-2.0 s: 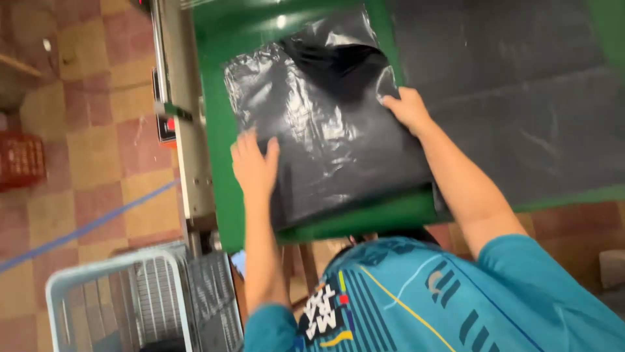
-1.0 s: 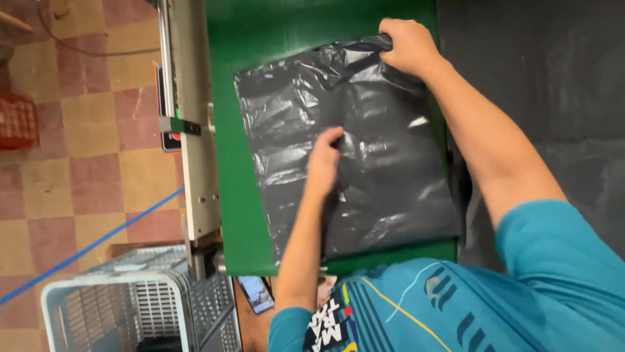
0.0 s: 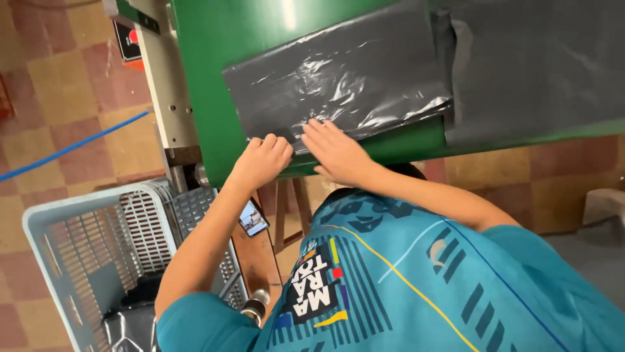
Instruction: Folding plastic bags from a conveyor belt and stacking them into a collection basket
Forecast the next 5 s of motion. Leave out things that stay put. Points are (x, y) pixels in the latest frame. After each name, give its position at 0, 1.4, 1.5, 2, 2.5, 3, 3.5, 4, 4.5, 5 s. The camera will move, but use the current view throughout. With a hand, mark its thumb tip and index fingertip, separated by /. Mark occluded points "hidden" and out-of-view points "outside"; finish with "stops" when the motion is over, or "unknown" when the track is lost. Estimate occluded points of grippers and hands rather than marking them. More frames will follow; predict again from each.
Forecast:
black plastic bag: (337, 78) (312, 87) stops
black plastic bag: (537, 64) outside outside outside outside outside outside outside outside outside
left hand: (290, 155)/(282, 151) (477, 5)/outside outside (501, 160)/(526, 156) outside outside outside outside (494, 40)/(490, 38) outside
right hand: (318, 166)/(304, 136) outside outside outside outside outside outside outside (558, 27)/outside outside

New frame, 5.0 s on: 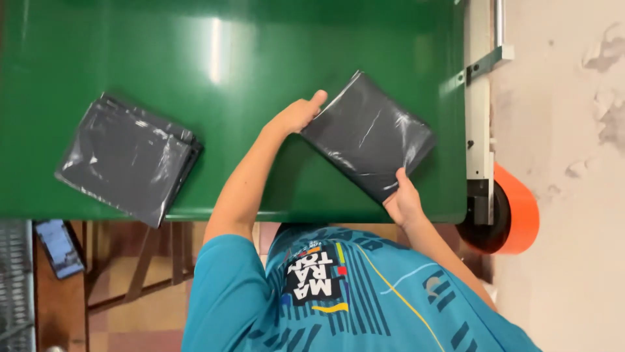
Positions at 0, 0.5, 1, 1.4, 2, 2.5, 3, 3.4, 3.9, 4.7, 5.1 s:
black plastic bag: (129, 159) (129, 159) (129, 159) (151, 170) (184, 186) (197, 167) (228, 170) (243, 155) (180, 205) hidden hidden
black plastic bag: (368, 135) (353, 171) (173, 193) (179, 189) (195, 182) (206, 176) (199, 171) (210, 170) (102, 252) outside outside
left hand: (330, 98)/(319, 123) (332, 138)/(327, 136) (82, 220)/(62, 221) (72, 302)/(54, 285) (66, 190)/(77, 193) (122, 165)/(122, 169) (120, 175)/(109, 167) (168, 148)/(158, 137) (14, 344)/outside outside (94, 289)/(103, 288)
right hand: (400, 167)/(388, 163) (381, 179)/(380, 176) (222, 197)/(232, 180) (220, 190)/(231, 176) (230, 174)/(235, 160) (217, 170)/(224, 157) (229, 180)/(235, 172) (239, 188)/(246, 177) (159, 223)/(155, 206) outside (234, 276)/(237, 276)

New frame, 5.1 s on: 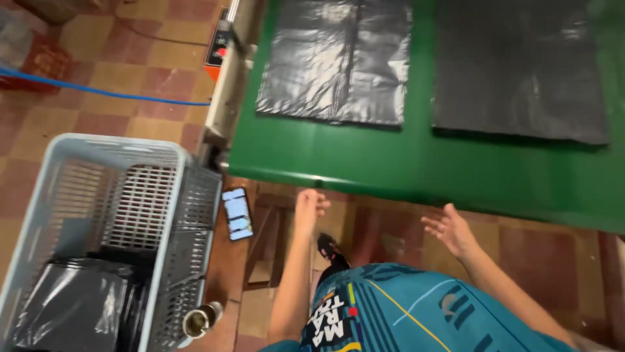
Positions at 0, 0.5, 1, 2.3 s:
black plastic bag: (337, 59) (366, 130) (385, 136) (445, 150)
black plastic bag: (518, 68) (534, 141) outside outside
left hand: (314, 192)/(317, 194) (332, 156)/(338, 158) (358, 153)/(355, 149) (423, 118)/(406, 100)
right hand: (442, 204)/(434, 207) (549, 195)/(552, 188) (463, 155)/(476, 119) unknown

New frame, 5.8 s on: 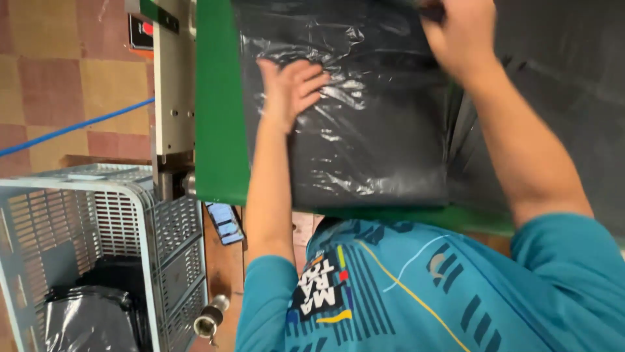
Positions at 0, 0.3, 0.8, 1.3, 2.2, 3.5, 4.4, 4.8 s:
black plastic bag: (347, 103) (351, 133) (351, 122) (364, 122) (332, 140) (325, 122) stops
black plastic bag: (557, 98) (557, 98) (557, 98) (557, 98) (558, 66) outside outside outside
left hand: (265, 66)/(310, 62) (229, 83)/(261, 93) (313, 206)/(299, 182) (337, 213)/(336, 203) (381, 100)/(377, 74) outside/(623, 158) outside outside

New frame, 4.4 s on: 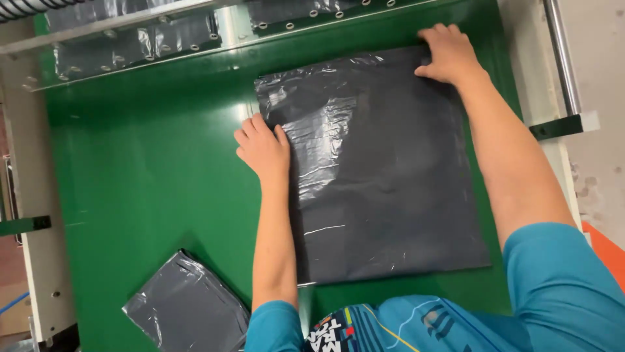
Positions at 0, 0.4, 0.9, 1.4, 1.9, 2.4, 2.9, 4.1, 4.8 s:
black plastic bag: (187, 308) (187, 308) (187, 308) (187, 308) (187, 308) (187, 308) (271, 340) outside outside
black plastic bag: (373, 166) (368, 188) (363, 227) (384, 249) (418, 245) (308, 271) (280, 307) hidden outside
black plastic bag: hidden hidden hidden hidden hidden hidden hidden outside (266, 292)
left hand: (281, 129)/(264, 122) (282, 157)/(321, 153) (284, 229)/(264, 218) (383, 334)/(370, 322) (382, 228)/(358, 218) unknown
right hand: (416, 72)/(420, 33) (427, 130)/(422, 128) (450, 266)/(440, 271) (377, 333)/(369, 319) (446, 293)/(432, 280) (331, 303)/(329, 277) (283, 351)/(287, 346) outside outside/(316, 351)

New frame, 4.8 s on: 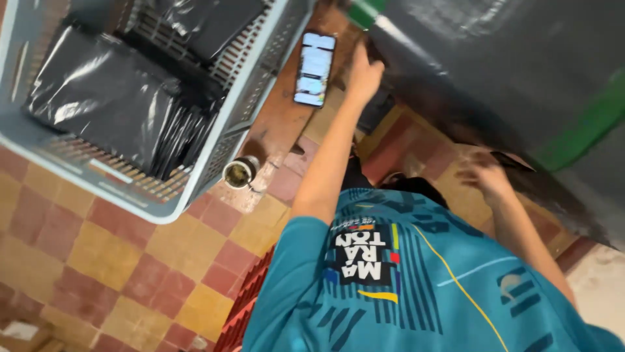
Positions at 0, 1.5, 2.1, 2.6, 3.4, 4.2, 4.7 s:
black plastic bag: (493, 64) (588, 26) outside outside outside (491, 7) outside
left hand: (378, 64)/(365, 34) outside outside outside outside outside outside

